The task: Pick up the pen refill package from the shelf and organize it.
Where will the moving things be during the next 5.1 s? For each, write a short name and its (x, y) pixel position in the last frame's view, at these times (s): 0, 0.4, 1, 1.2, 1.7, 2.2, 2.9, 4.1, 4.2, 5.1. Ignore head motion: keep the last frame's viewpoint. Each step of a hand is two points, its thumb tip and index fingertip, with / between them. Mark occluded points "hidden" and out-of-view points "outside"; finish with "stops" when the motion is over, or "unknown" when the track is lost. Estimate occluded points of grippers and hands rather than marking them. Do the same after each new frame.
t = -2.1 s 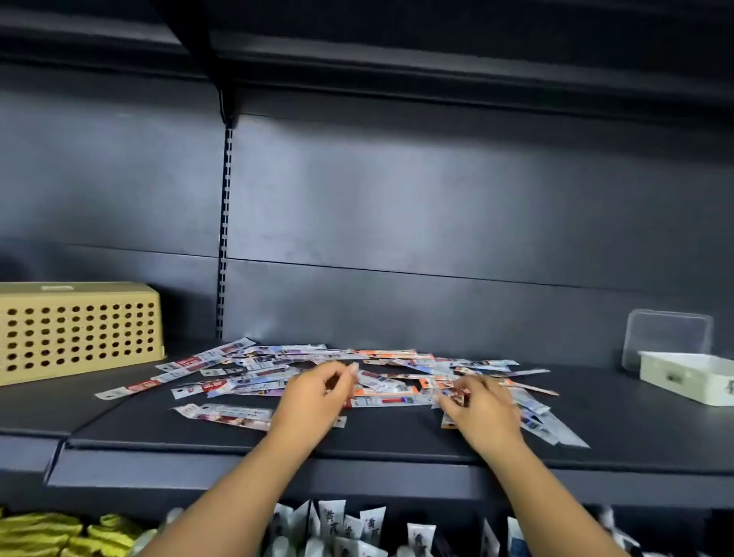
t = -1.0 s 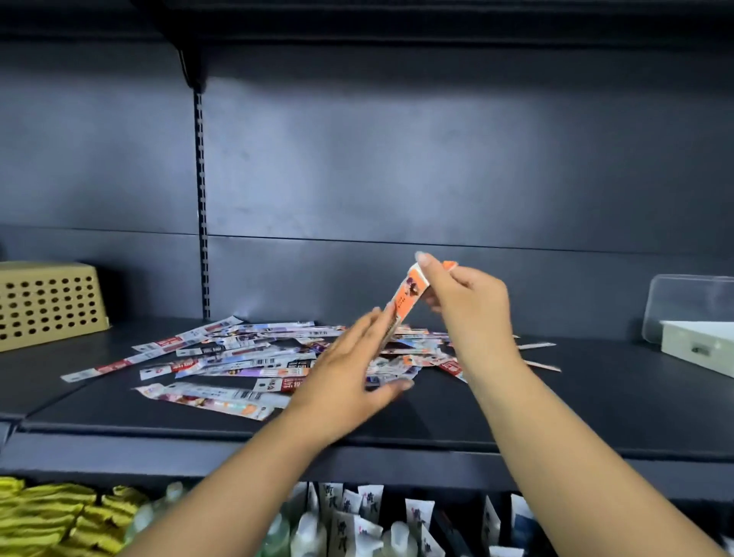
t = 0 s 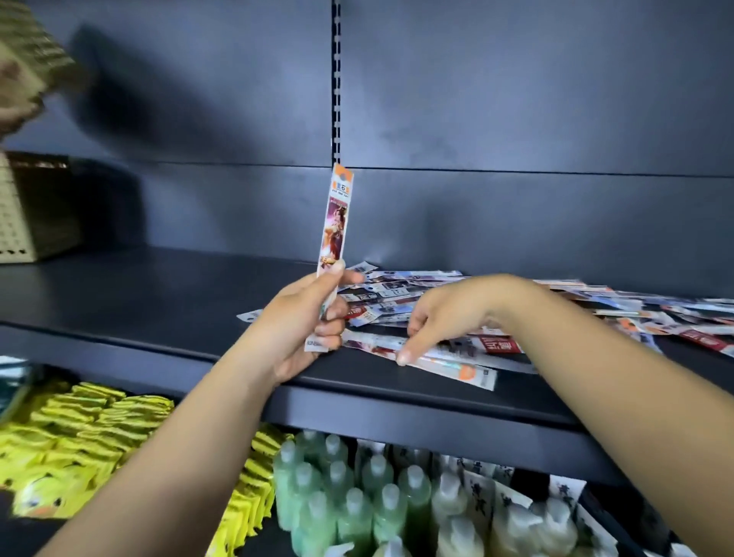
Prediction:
bundle of pen refill packages: (334, 235) (313, 256) (415, 262) (397, 252) (329, 249) (344, 254) (339, 230) (313, 208) (317, 189) (387, 233)
left hand: (344, 261)/(364, 280) (337, 272)/(357, 281) (433, 269)/(453, 284) (419, 266)/(434, 277) (354, 251)/(363, 263) (381, 249)/(387, 263) (370, 249)/(364, 262) (364, 223)/(359, 233) (373, 208)/(374, 212) (407, 207)/(426, 235)
right hand: (390, 358)/(412, 354) (406, 291)/(409, 294) (431, 230)/(438, 227) (420, 227)/(421, 227) (383, 352)/(404, 347) (364, 284)/(388, 295) (393, 301)/(401, 304) (378, 254)/(381, 267) (380, 256)/(398, 269) (393, 242)/(405, 271)

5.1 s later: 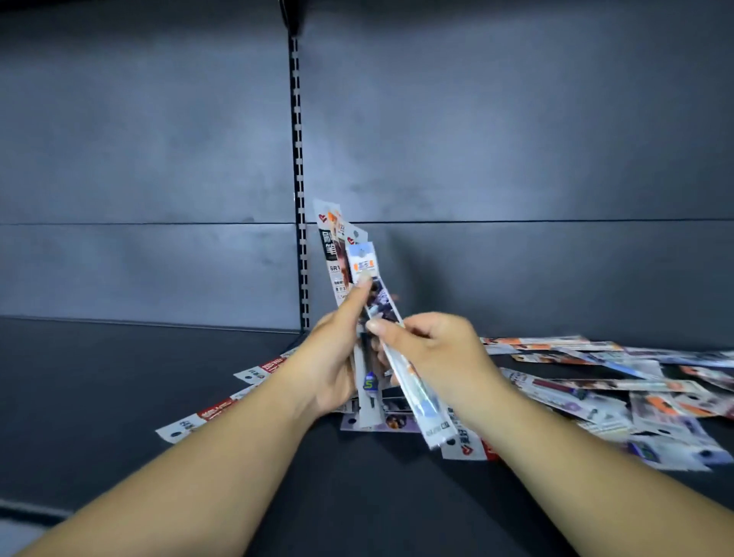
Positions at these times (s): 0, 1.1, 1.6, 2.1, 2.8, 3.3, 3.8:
bundle of pen refill packages: (356, 308) (305, 269) (183, 256) (195, 291) (175, 286) (279, 249) (307, 284)
left hand: (378, 276)/(405, 306) (354, 255)/(357, 289) (230, 276)/(240, 285) (211, 289)/(202, 332) (200, 286)/(189, 323) (317, 249)/(337, 270) (303, 329)/(331, 320)
right hand: (364, 319)/(381, 355) (372, 348)/(377, 350) (281, 366)/(293, 374) (267, 394)/(268, 386) (308, 354)/(305, 346) (304, 228)/(310, 236) (322, 283)/(323, 283)

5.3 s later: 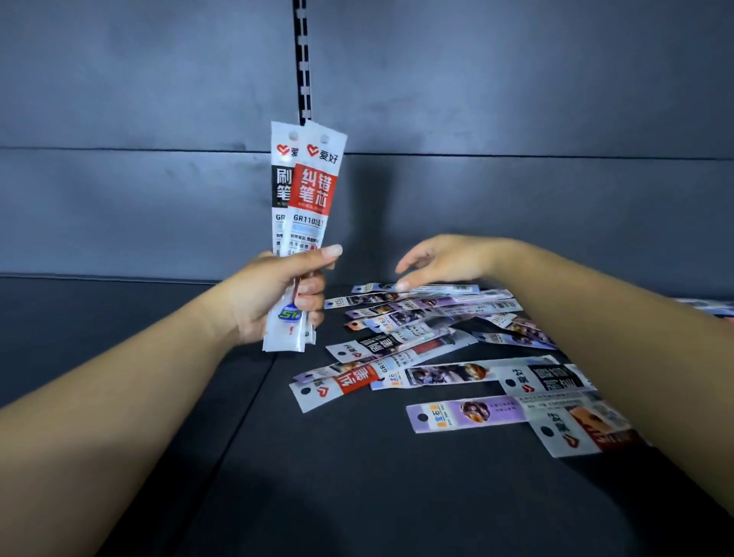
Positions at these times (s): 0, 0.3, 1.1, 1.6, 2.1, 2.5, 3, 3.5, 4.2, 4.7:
bundle of pen refill packages: (299, 235) (302, 239) (306, 244) (299, 240) (286, 235) (280, 223) (258, 231) (291, 234) (318, 252) (331, 243)
left hand: (346, 253)/(327, 268) (341, 257)/(326, 269) (349, 262)/(329, 277) (345, 253)/(322, 265) (326, 241)/(311, 251) (334, 248)/(310, 252) (304, 232)/(300, 240) (344, 255)/(355, 241) (351, 285)/(364, 280) (353, 310)/(373, 286)
right hand: (390, 286)/(392, 274) (384, 299)/(391, 290) (417, 320)/(414, 320) (395, 208)/(393, 209) (393, 208)/(406, 189) (368, 226)/(366, 217) (336, 240)/(333, 248) (318, 188)/(287, 204) (303, 225)/(287, 232) (299, 219)/(293, 189)

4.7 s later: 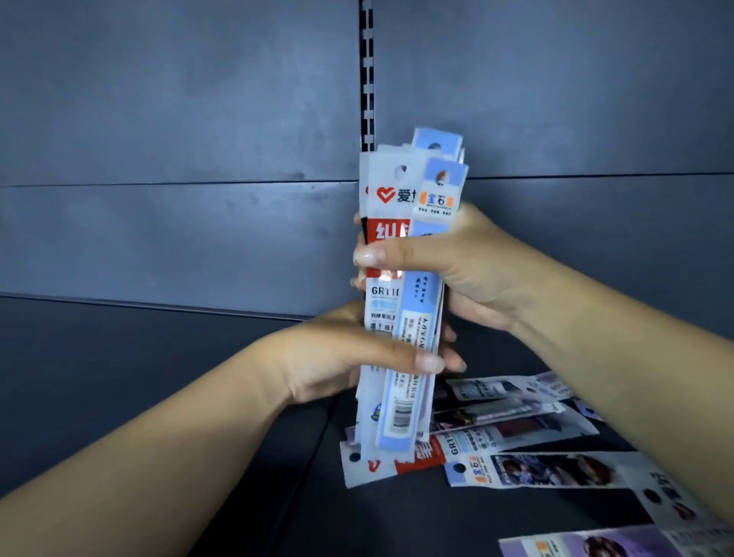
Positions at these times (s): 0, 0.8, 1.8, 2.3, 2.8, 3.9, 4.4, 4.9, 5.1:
bundle of pen refill packages: (404, 296) (315, 252) (314, 272) (285, 263) (304, 271) (305, 257) (327, 278) (310, 261) (320, 273)
left hand: (430, 382)/(454, 348) (380, 314)/(361, 295) (363, 252)/(370, 272) (316, 255)/(331, 254) (343, 270)/(349, 282) (375, 282)/(344, 280) (380, 308)/(361, 304) (364, 277)/(348, 280) (373, 292)/(366, 293)
right hand: (366, 269)/(359, 231) (388, 245)/(375, 249) (360, 277)/(347, 258) (319, 370)/(310, 299) (329, 388)/(313, 297) (488, 350)/(492, 343) (472, 463)/(448, 430) (477, 247)/(475, 232) (456, 288)/(451, 269)

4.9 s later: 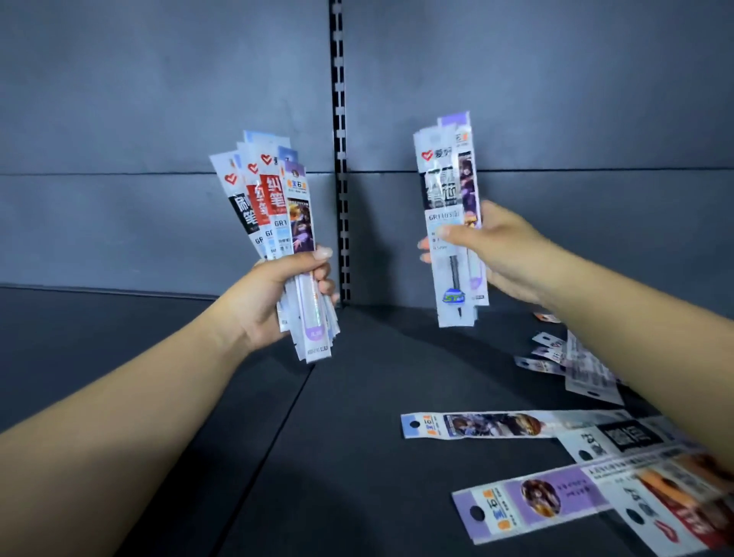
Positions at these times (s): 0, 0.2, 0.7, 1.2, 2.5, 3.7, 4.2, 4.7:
bundle of pen refill packages: (284, 243) (294, 254) (347, 277) (376, 290) (369, 277) (418, 279) (447, 232) hidden
left hand: (333, 257)/(319, 260) (341, 271)/(334, 271) (400, 303)/(410, 276) (397, 314)/(418, 299) (383, 357)/(408, 329) (429, 377)/(446, 325) (475, 344)/(484, 322) unknown
right hand: (433, 231)/(429, 218) (415, 268)/(410, 251) (388, 253)/(379, 262) (380, 260)/(356, 263) (318, 221)/(322, 223) (357, 278)/(363, 244) (393, 213)/(400, 209) unknown

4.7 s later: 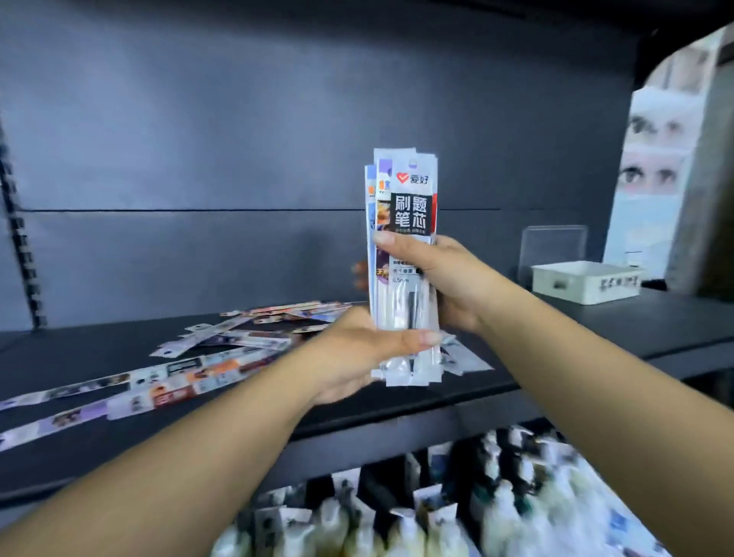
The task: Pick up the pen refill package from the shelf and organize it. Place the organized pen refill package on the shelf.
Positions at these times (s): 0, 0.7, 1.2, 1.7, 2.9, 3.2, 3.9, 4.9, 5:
bundle of pen refill packages: (405, 266) (591, 275) (537, 283) (526, 305) (515, 308) (515, 308) (515, 308) hidden hidden
bunch of red, orange and purple refill packages: (172, 390) (172, 390) (172, 390) (172, 390) (172, 390) (172, 390) (218, 375) (259, 372) (249, 353)
left hand: (450, 350)/(440, 318) (627, 329)/(636, 313) (543, 311)/(514, 309) (532, 318)/(506, 305) (544, 310)/(519, 316) (526, 285)/(496, 308) (173, 416)/(153, 463) (80, 354)/(104, 339) (75, 297)/(95, 302)
right hand: (367, 239)/(362, 243) (574, 270)/(566, 271) (524, 281)/(522, 284) (510, 299)/(525, 301) (514, 273)/(522, 286) (507, 271)/(516, 291) (258, 366)/(279, 383) (138, 375)/(153, 365) (130, 340)/(142, 333)

